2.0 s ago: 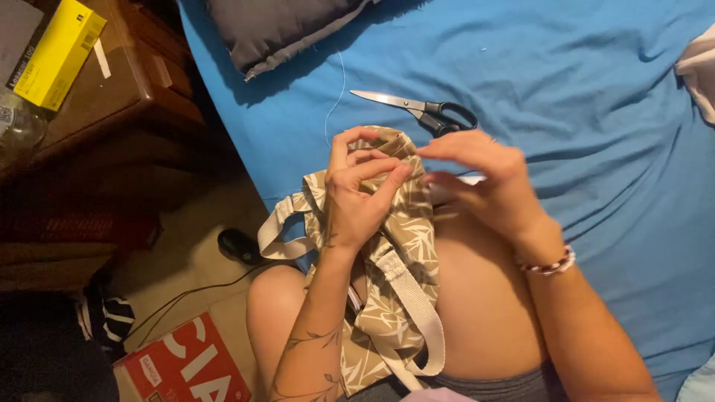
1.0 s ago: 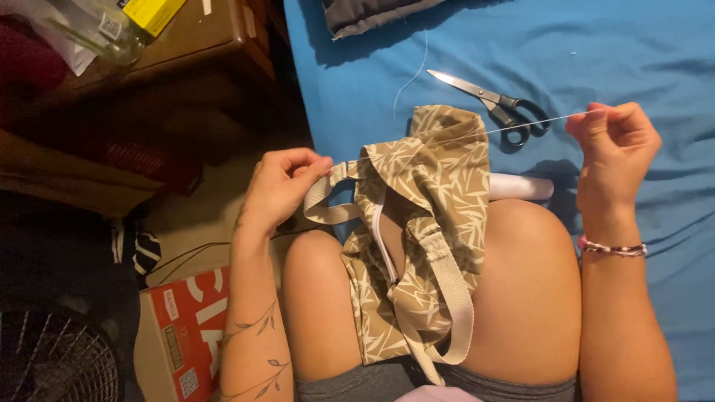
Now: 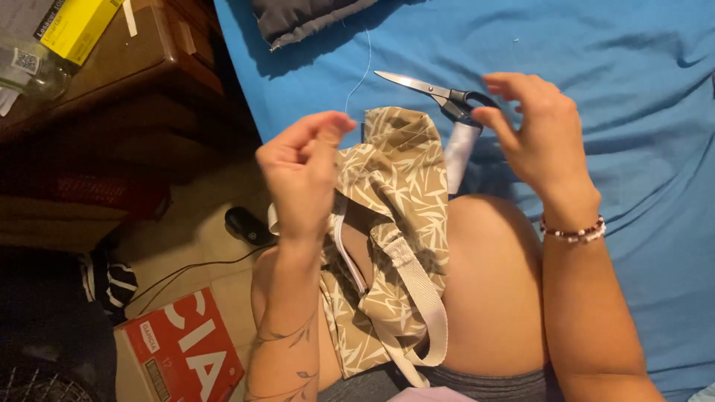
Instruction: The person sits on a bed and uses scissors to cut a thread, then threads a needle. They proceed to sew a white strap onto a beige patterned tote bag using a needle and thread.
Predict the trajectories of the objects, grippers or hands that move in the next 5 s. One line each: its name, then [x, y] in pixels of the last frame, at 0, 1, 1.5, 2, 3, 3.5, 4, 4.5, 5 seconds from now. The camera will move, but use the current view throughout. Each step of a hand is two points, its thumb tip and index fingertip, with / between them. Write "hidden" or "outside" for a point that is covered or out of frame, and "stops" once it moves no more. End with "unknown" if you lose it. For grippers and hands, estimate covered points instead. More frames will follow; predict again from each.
black-handled scissors: [447, 97] [522, 154] [511, 142] [508, 145] [520, 99] [508, 120] stops
sewing needle: hidden hidden hidden [641, 37] [429, 115] [390, 141] [399, 142] [329, 129] [305, 129]
length of white thread: [374, 130] [518, 93] [588, 70] [609, 95] [449, 114] [400, 137] [410, 133] [394, 119] [352, 133]
left hand: [342, 120]/[354, 124] [522, 56]/[531, 53] [615, 4]/[611, 3] [634, 57]/[625, 62] [415, 108]/[420, 115] [366, 133]/[383, 137] [378, 139]/[393, 143] [308, 124]/[328, 136] [280, 123]/[304, 134]
right hand: [476, 110]/[484, 82] [521, 209]/[566, 154] [524, 189]/[573, 141] [510, 192]/[557, 153] [528, 119]/[521, 104] [415, 137]/[415, 116] [426, 127]/[427, 138] [468, 104]/[467, 111] [412, 140]/[412, 145]

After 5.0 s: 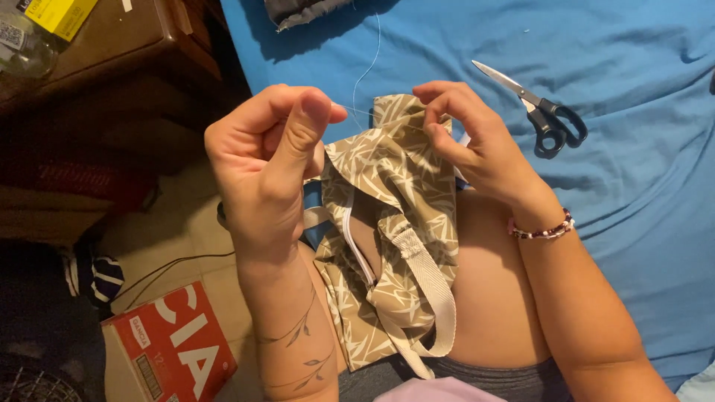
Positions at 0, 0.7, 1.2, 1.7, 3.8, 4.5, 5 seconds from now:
sewing needle: [338, 106] [284, 115] [262, 123] [273, 129] hidden hidden hidden
length of white thread: [377, 115] [340, 131] [324, 136] [326, 138] [413, 88] [441, 71] [524, 9]
left hand: [315, 97]/[334, 113] [253, 111]/[285, 127] [228, 126]/[266, 135] [241, 133]/[276, 139] [321, 114]/[328, 110] [359, 126]/[362, 131] [306, 93]/[307, 96]
right hand: [431, 126]/[430, 131] [413, 159]/[418, 162] [408, 166]/[413, 163] [405, 171]/[403, 164] outside outside outside

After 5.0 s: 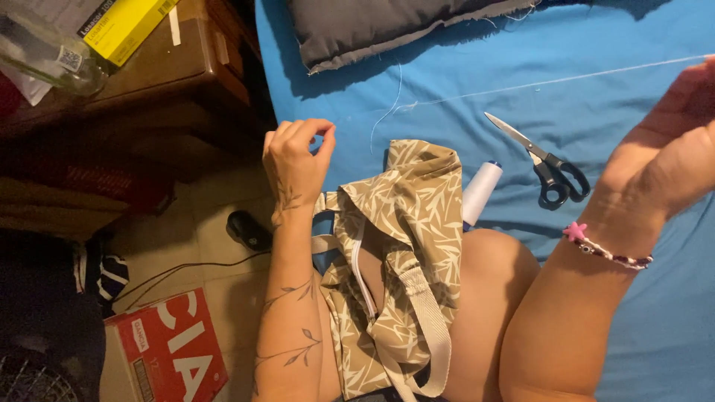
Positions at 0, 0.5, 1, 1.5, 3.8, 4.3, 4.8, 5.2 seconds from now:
sewing needle: hidden [264, 117] [291, 127] [323, 139] stops
length of white thread: [536, 84] [508, 97] [473, 109] [389, 147] [361, 164] [366, 167] [372, 154] [374, 147]
left hand: [330, 131]/[331, 134] [270, 128]/[270, 132] [321, 147]/[299, 113] [390, 169]/[397, 180] unknown
right hand: outside outside [655, 84]/[658, 101] [419, 152]/[415, 159] [398, 129]/[402, 136] [401, 130]/[404, 137] [403, 125]/[404, 130] [392, 139]/[389, 146]

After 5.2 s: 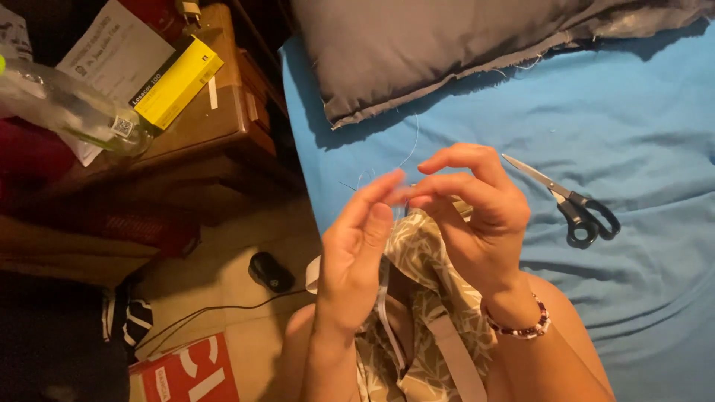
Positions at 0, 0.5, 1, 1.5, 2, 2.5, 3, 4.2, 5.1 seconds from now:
white thread spool: [513, 224] [513, 224] [513, 224] [513, 224] [516, 210] [474, 126] [469, 125] [459, 144] [459, 144]
length of white thread: [400, 200] [391, 208] [390, 214] [397, 198] [396, 202] [397, 207] [400, 208] [368, 196] [370, 206]
left hand: [386, 208]/[402, 180] [391, 223]/[398, 223] [370, 214]/[383, 222] [362, 192]/[370, 189] [357, 190]/[367, 190] [368, 190]/[377, 189] [383, 190]/[393, 191] [330, 200]/[345, 203] [370, 206]/[371, 217]
right hand: [418, 191]/[415, 198] [408, 226]/[406, 200] [411, 201]/[406, 221] [421, 180]/[425, 181] [519, 181]/[546, 167] [498, 141]/[504, 118] [488, 143]/[495, 117] [380, 204]/[386, 206] [381, 211]/[380, 225]

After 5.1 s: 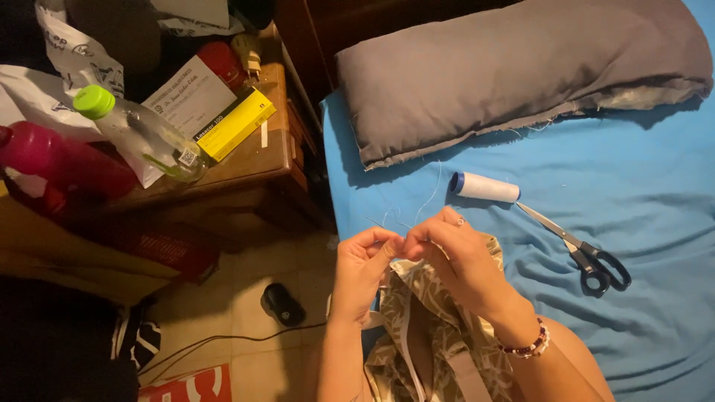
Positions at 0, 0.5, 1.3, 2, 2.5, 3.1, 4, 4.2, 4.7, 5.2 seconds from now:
left hand: [402, 238]/[401, 248] [385, 224]/[390, 235] [361, 222]/[371, 235] [404, 233]/[406, 246] [407, 232]/[406, 232] [406, 242]/[412, 236] [418, 250]/[416, 247] [418, 253]/[413, 247] [416, 250]/[417, 247] [409, 245]/[412, 244]
right hand: [415, 241]/[413, 254] [412, 252]/[406, 238] [413, 237]/[410, 238] [415, 242]/[416, 253] [418, 237]/[416, 245] [413, 233]/[412, 242] [420, 240]/[414, 245] [422, 237]/[415, 243] [431, 222]/[420, 226] [417, 244]/[416, 245]

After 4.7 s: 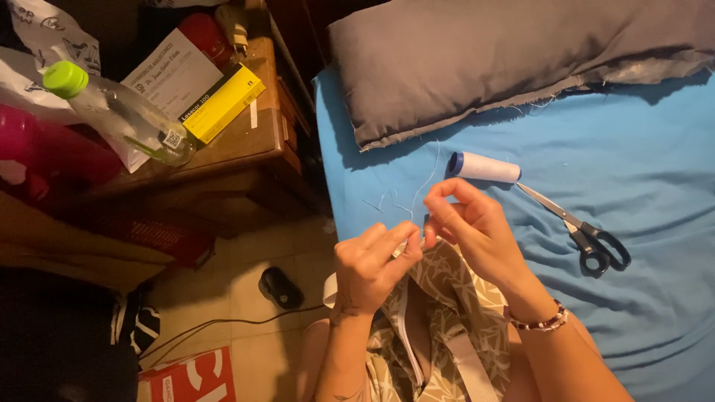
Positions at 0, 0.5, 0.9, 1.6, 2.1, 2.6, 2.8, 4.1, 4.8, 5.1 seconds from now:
length of white thread: [416, 221] [411, 221] [414, 217] [406, 226] [412, 221] [423, 230] [410, 235] [419, 225] [416, 223] [427, 213]
left hand: [416, 231]/[417, 229] [408, 227]/[412, 225] [410, 230]/[416, 224] [411, 232]/[413, 231] [408, 235]/[413, 230] [421, 245]/[419, 243] [408, 240]/[408, 239] [405, 229]/[405, 232] [401, 221]/[409, 226] [424, 223]/[437, 230]
right hand: [431, 202]/[420, 207] [417, 225]/[416, 227] [423, 214]/[419, 221] [412, 240]/[413, 230] [412, 220]/[409, 226] [443, 201]/[426, 196] [409, 252]/[412, 227] [460, 194]/[461, 197] [443, 204]/[443, 209] [443, 204]/[444, 216]

